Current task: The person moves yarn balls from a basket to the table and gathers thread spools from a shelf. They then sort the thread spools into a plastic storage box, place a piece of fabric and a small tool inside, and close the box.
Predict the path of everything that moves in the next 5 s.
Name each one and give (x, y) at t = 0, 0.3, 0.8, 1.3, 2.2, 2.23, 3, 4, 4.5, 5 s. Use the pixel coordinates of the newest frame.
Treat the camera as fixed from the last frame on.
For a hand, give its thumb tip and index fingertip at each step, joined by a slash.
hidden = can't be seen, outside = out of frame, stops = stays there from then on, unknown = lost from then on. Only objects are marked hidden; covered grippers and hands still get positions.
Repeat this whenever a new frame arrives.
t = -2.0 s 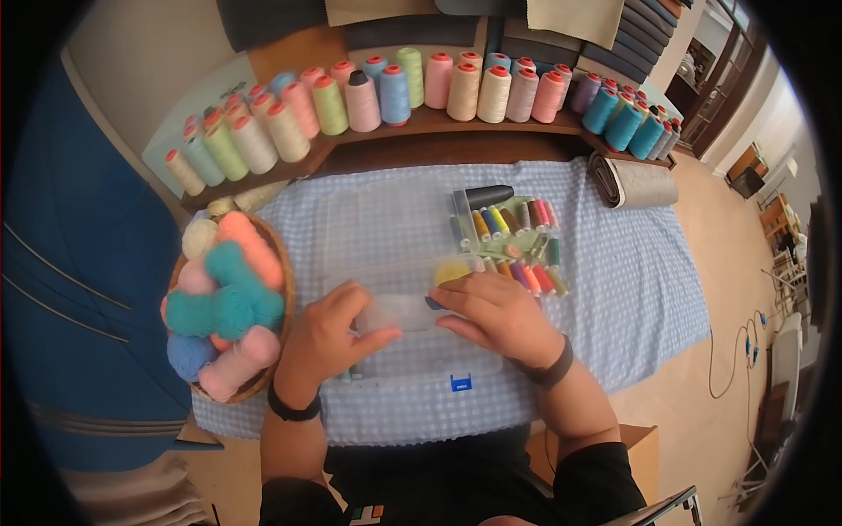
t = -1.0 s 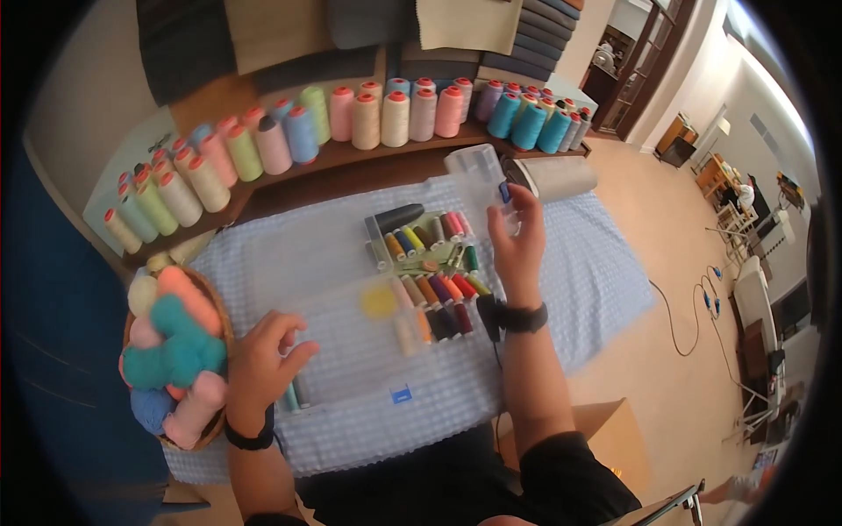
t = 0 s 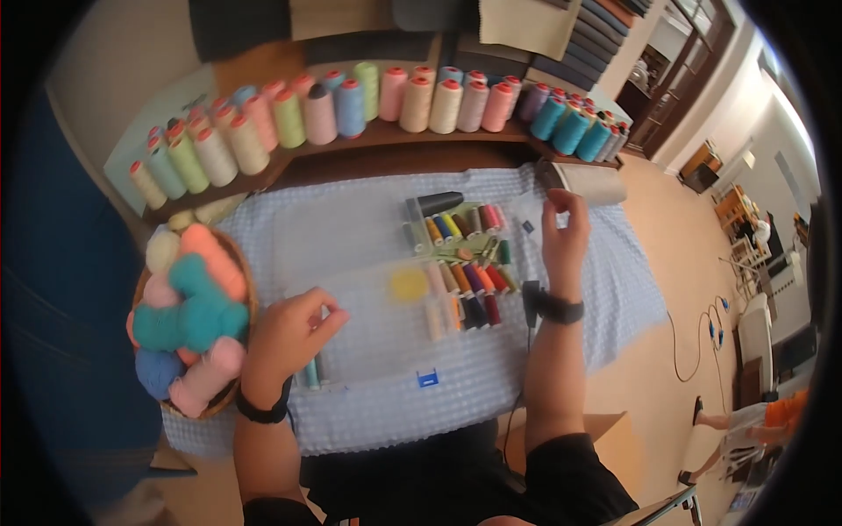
purple thread spool: (474, 277) (474, 277) hidden hidden hidden hidden hidden (365, 350) (351, 356) (348, 358)
left hand: (345, 317)/(330, 312) (344, 315)/(330, 310) (344, 315)/(329, 311) (344, 315)/(329, 311) (337, 313)/(319, 317) (339, 315)/(321, 319) (334, 399)/(330, 385) (328, 307)/(337, 293) (318, 304)/(326, 295) (322, 297)/(325, 292)
right hand: (543, 205)/(549, 194) (478, 244)/(482, 227) (461, 276)/(460, 259) (476, 281)/(467, 256) (471, 251)/(470, 239) (472, 249)/(471, 239) (482, 228)/(481, 221) (363, 342)/(354, 335) (356, 345)/(348, 337) (356, 347)/(345, 338)

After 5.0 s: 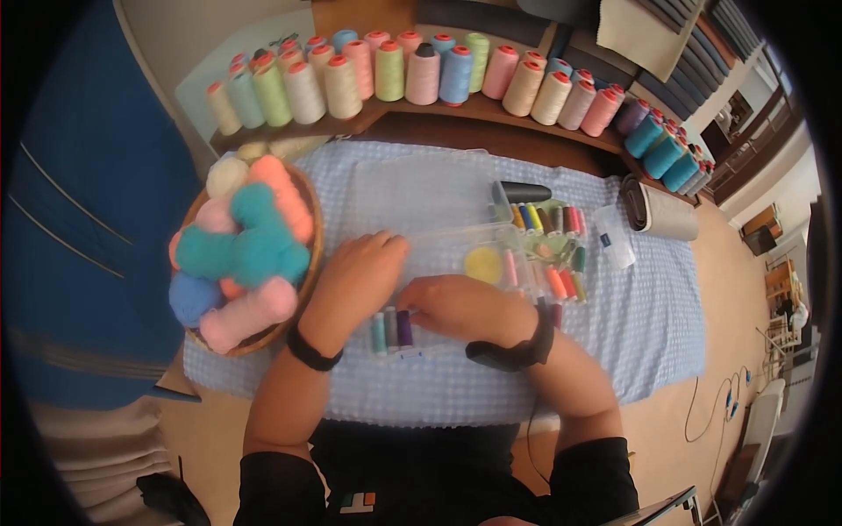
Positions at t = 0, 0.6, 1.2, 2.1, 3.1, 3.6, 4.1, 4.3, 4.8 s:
dark brown thread spool: (545, 220) (545, 220) (511, 252) (432, 321) (419, 325) stops
yellow thread spool: (534, 217) (534, 217) (534, 217) (534, 217) (534, 217) (530, 215) (522, 211) (453, 284) (432, 326)
left hand: (394, 258)/(398, 255) (409, 266)/(396, 263) (410, 265)/(395, 262) (400, 257)/(390, 260) (404, 263)/(393, 261) (408, 266)/(394, 261) (405, 262)/(391, 262) stops
right hand: (417, 319)/(407, 307) (568, 199)/(565, 202) (542, 216)/(545, 204) (429, 316)/(429, 299) (556, 210)/(556, 206) (536, 220)/(535, 206) (530, 234)/(519, 202) (465, 294)/(447, 265) (436, 313)/(429, 299)

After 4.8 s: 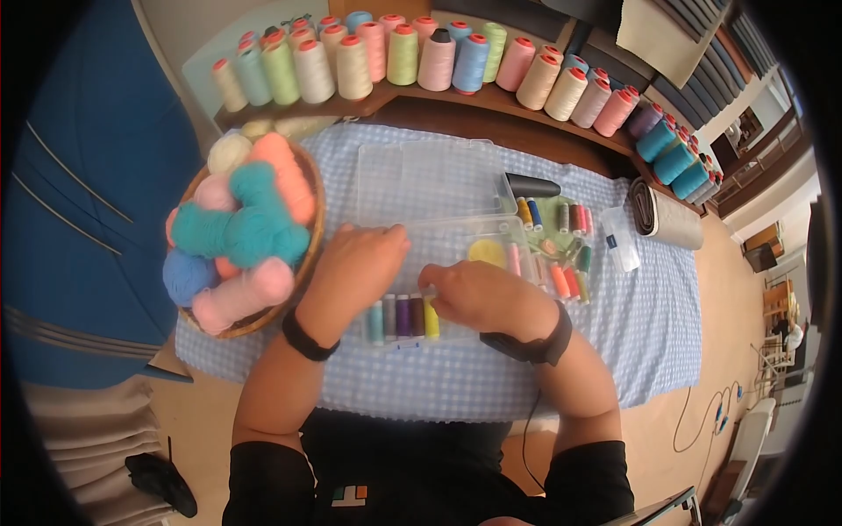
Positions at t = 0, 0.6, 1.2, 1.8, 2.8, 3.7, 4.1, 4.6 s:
navy blue thread spool: (534, 213) (534, 213) (557, 194) (445, 301) (450, 309) stops
gray thread spool: (563, 217) (563, 217) (563, 217) (563, 217) hidden (539, 201) (458, 280) (463, 306)
right hand: (436, 304)/(430, 289) (551, 204)/(555, 199) (556, 216)/(553, 187) (447, 300)/(440, 277) (560, 212)/(564, 207) (541, 222)/(536, 193) (459, 291)/(455, 269) (459, 292)/(465, 276)

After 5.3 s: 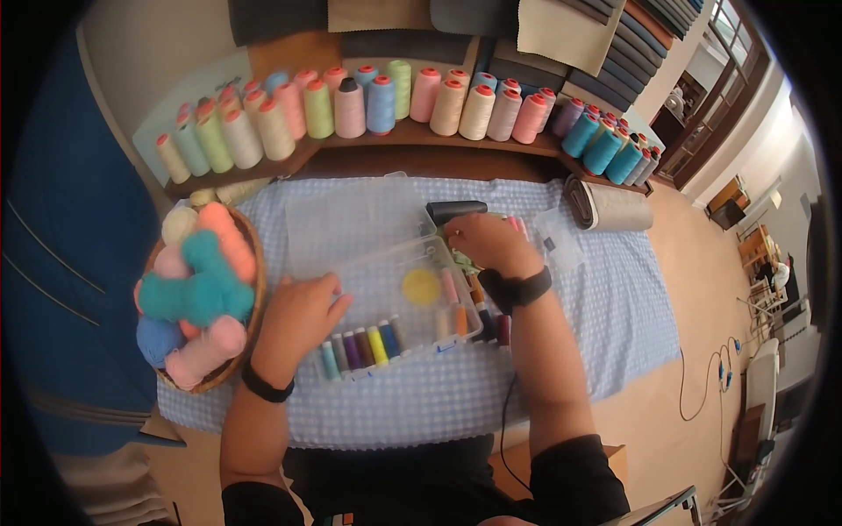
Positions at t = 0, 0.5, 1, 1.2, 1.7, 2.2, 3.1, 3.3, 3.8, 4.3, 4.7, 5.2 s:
mustard thread spool: (454, 241) (435, 263) (410, 293) (407, 309) (413, 329) (407, 324) stops
left hand: (348, 299)/(333, 295) (348, 299)/(333, 295) (348, 299)/(333, 295) (347, 298)/(332, 295) (347, 299)/(331, 296) (348, 297)/(331, 296) (346, 298)/(331, 293) (346, 299)/(330, 294) (349, 291)/(335, 286) (499, 234)/(487, 223) (510, 232)/(506, 208) (529, 240)/(529, 216)
right hand: (453, 240)/(451, 238) (460, 227)/(456, 222) (411, 297)/(403, 276) (405, 311)/(400, 291) (397, 315)/(404, 297) (506, 492)/(501, 451) (492, 490)/(512, 472) (535, 458)/(541, 438) (538, 178)/(533, 173) (588, 158)/(581, 153) (663, 170)/(661, 163) (622, 163)/(613, 154)

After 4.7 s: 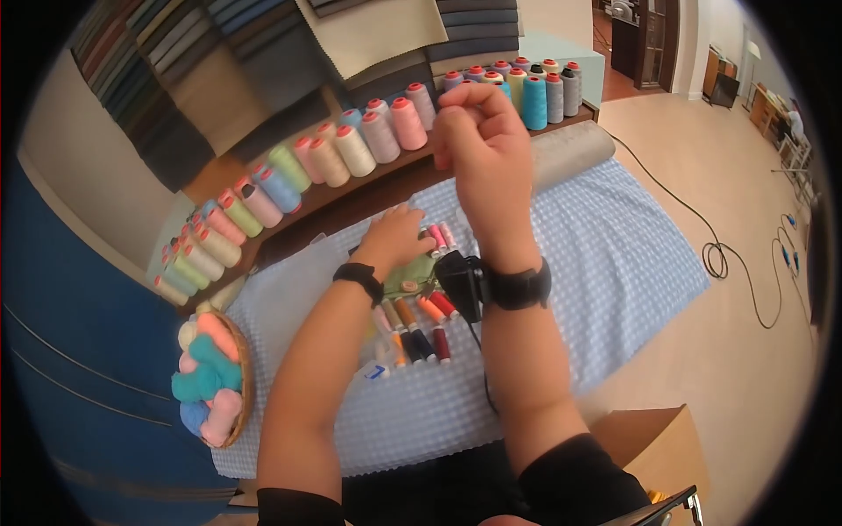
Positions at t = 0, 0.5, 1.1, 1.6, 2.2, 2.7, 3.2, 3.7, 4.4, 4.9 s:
large clear storage box: (316, 313) (316, 313) (316, 313) (316, 313) (316, 313) (316, 313) (309, 322) (303, 323) (296, 330) (296, 330)
reddish brown thread spool: (410, 248) (382, 259) (340, 275) (345, 341) (357, 360) stops
dark green thread spool: hidden hidden hidden hidden hidden (352, 276) (354, 274) (351, 276) (286, 318) (305, 351)
left hand: (428, 242)/(420, 221) (441, 244)/(436, 220) (349, 286)/(339, 265) (346, 344)/(341, 328) (351, 356)/(344, 341) (317, 327)/(314, 317) (317, 335)/(315, 324) (316, 338)/(314, 324) (287, 305)/(286, 281) (330, 339)/(324, 324)
right hand: (441, 109)/(438, 103) (376, 148)/(372, 144) (345, 155)/(337, 143) (285, 212)/(279, 204) (331, 201)/(335, 200) (355, 277)/(348, 271) (362, 285)/(336, 265) (362, 286)/(332, 263) (303, 339)/(261, 297) (289, 324)/(270, 289)

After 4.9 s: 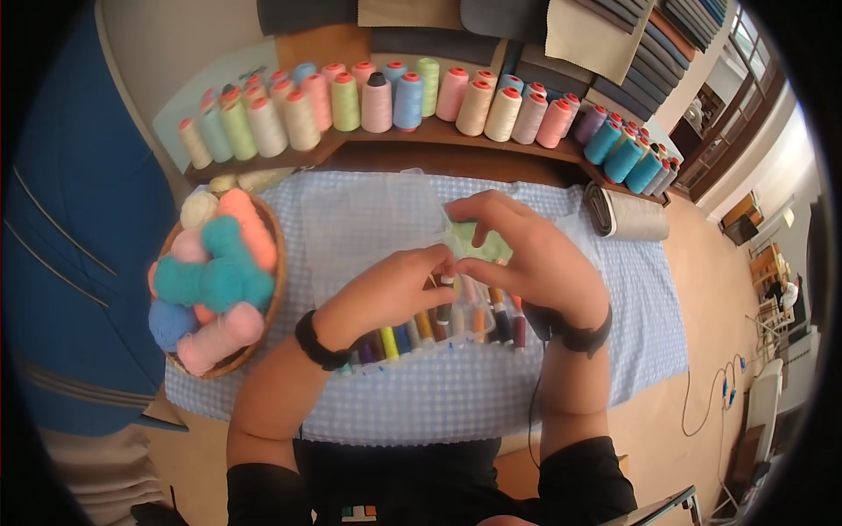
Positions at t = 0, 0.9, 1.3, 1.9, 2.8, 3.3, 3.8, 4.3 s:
dark green thread spool: (445, 302) (435, 264) (449, 288) (445, 316) stops
bright pink thread spool: (534, 232) (534, 232) (534, 232) (534, 232) (533, 233) (541, 233) (448, 292) (455, 311)
left hand: (453, 295)/(444, 274) (430, 251)/(421, 243) (432, 255)/(417, 238) (425, 261)/(412, 245) stops
right hand: (460, 267)/(456, 215) (433, 264)/(439, 235) (447, 286)/(442, 265) (440, 291)/(444, 284) (529, 230)/(531, 222) (535, 219)/(539, 218) (442, 275)/(449, 267) (448, 289)/(456, 284)

